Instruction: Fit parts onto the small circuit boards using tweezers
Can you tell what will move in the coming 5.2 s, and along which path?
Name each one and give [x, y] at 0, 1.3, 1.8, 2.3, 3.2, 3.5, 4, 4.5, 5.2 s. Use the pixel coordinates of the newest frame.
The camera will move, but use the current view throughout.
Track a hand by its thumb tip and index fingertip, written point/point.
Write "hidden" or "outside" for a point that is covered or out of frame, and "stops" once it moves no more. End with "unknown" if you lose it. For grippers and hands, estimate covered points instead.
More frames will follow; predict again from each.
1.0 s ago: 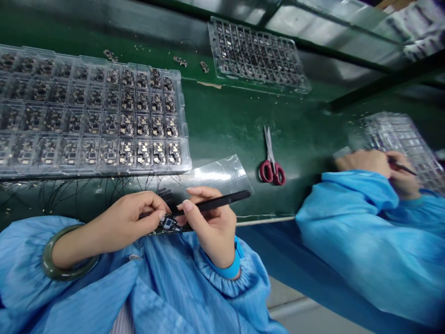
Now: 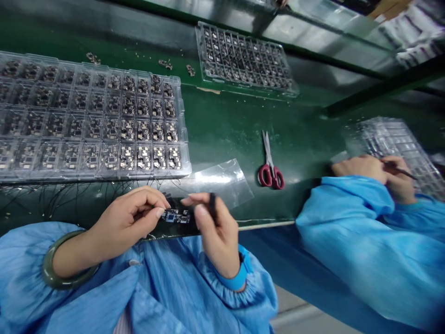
black tweezers: [212, 204] [184, 255] [185, 217] [180, 160] [120, 115] [108, 113] [204, 139] [212, 199] [209, 202]
small circuit board: [177, 216] [161, 210] [162, 210] [165, 118] hidden hidden hidden hidden hidden
left hand: [160, 208]/[163, 215] [147, 206]/[158, 202] [147, 208]/[154, 213] [90, 184]/[79, 160] [105, 188]/[112, 186] [106, 187]/[113, 185] [156, 247]/[176, 224] [154, 241]/[174, 215] [154, 230]/[174, 217]
right hand: [197, 206]/[188, 200] [175, 223]/[167, 215] [170, 215]/[163, 213] [153, 166]/[154, 146] [110, 114]/[117, 115] [105, 117]/[113, 110] [167, 135]/[159, 157] [192, 196]/[195, 194] [193, 199]/[195, 194]

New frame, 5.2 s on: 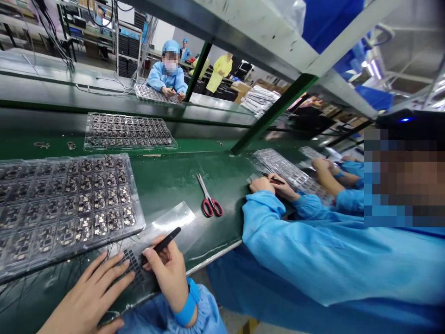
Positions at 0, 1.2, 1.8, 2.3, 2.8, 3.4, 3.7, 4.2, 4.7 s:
black tweezers: [161, 246] [162, 247] [164, 244] [170, 241] [154, 239] stops
left hand: [117, 306]/[135, 277] [122, 314]/[134, 278] [124, 316]/[132, 276] [119, 313]/[131, 272] [122, 307]/[132, 273] [125, 301]/[132, 273] [125, 300]/[132, 272] stops
right hand: [146, 247]/[151, 243] [146, 247]/[146, 246] [149, 242]/[149, 242] [152, 241]/[153, 240] [139, 239]/[142, 239] stops

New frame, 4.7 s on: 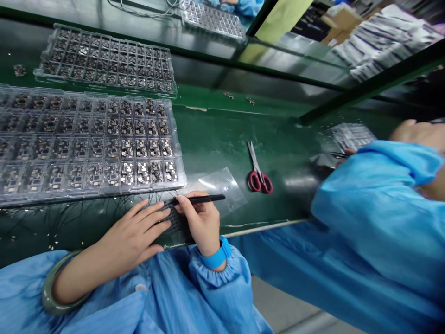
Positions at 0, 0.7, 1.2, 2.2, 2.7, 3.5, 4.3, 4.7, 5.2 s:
black tweezers: [199, 199] [204, 201] [201, 214] [200, 217] [208, 213] [208, 214] [209, 214] [214, 217] [197, 237]
left hand: [162, 243]/[170, 226] [160, 240]/[169, 226] [160, 216]/[160, 221] [159, 215]/[163, 217] [160, 211]/[163, 203] [53, 128]/[41, 123] unknown
right hand: [179, 196]/[182, 198] [185, 197]/[187, 198] [180, 211]/[183, 212] [180, 211]/[181, 210] [197, 208]/[195, 209] [189, 212]/[192, 210] [192, 210]/[194, 207] [210, 211]/[202, 211] [180, 232]/[174, 239]

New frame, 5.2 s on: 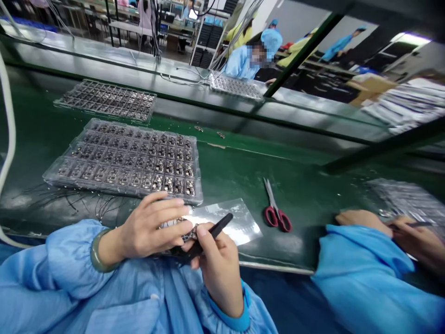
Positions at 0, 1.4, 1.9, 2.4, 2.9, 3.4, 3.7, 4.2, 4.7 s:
black tweezers: [210, 234] [201, 243] [197, 242] [198, 239] [199, 240] [199, 239] [222, 234] [210, 222] [209, 226]
small circuit board: [186, 233] [178, 234] [174, 233] [167, 227] [169, 226] [168, 228] [171, 222] [172, 225] [172, 225]
left hand: [175, 238]/[187, 226] [172, 225]/[171, 225] [170, 221]/[164, 224] [164, 215]/[161, 218] [164, 214]/[161, 218] [163, 217]/[161, 222] [162, 214]/[161, 217] [166, 217]/[167, 220] [166, 217]/[166, 219]
right hand: [198, 224]/[190, 236] [186, 233]/[181, 241] [183, 233]/[177, 241] [179, 232]/[174, 237] [181, 231]/[176, 237] [184, 230]/[179, 234] [215, 228]/[209, 223] [193, 211]/[195, 210] [188, 216]/[191, 214]

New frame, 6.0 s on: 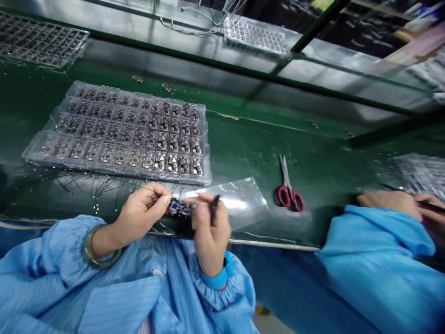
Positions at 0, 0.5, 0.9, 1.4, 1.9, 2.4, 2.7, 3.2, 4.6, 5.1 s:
black tweezers: [213, 206] [197, 227] [204, 229] [201, 232] [249, 198] [153, 147] [159, 156] [217, 218] [210, 206] [213, 227]
small circuit board: [181, 209] [174, 215] [177, 218] [178, 217] [212, 174] hidden hidden hidden hidden hidden
small circuit board: hidden hidden hidden hidden hidden hidden hidden hidden [183, 229] [181, 219]
left hand: [171, 198]/[169, 201] [174, 204]/[165, 207] [174, 212]/[178, 210] [175, 208]/[176, 211] [168, 192]/[173, 183] [169, 196]/[173, 207] [156, 211]/[163, 212] [97, 103]/[99, 101] [165, 229]/[159, 237] [174, 214]/[174, 213]
right hand: [202, 204]/[194, 201] [180, 213]/[177, 216] [186, 215]/[183, 218] [184, 217]/[181, 219] [220, 181]/[217, 173] [152, 148]/[150, 143] [164, 157]/[159, 141] [216, 215]/[213, 202] [192, 204]/[177, 204] [191, 211]/[186, 206]

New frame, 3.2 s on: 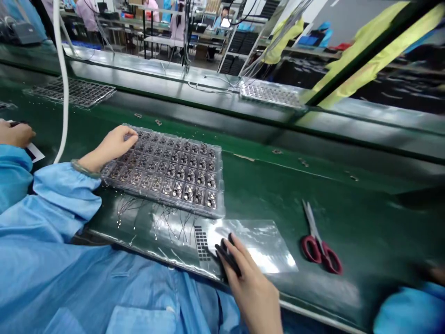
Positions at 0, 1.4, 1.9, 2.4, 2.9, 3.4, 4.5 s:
black tweezers: [228, 259] [220, 239] [222, 260] [218, 269] [234, 262] [231, 240] [229, 235]
small circuit board: hidden [192, 255] [191, 247] [191, 247] [193, 246] [186, 263] [189, 267]
left hand: [137, 139]/[137, 138] [176, 250]/[171, 256] [186, 239]/[185, 240] [185, 238]/[185, 242] [184, 235]/[180, 240] [184, 255]/[184, 262] [184, 254]/[184, 261]
right hand: [228, 255]/[225, 240] [203, 233]/[188, 232] [202, 240]/[197, 234] [201, 243]/[198, 234] [256, 256]/[231, 243] [211, 228]/[215, 229] [210, 224]/[213, 231]

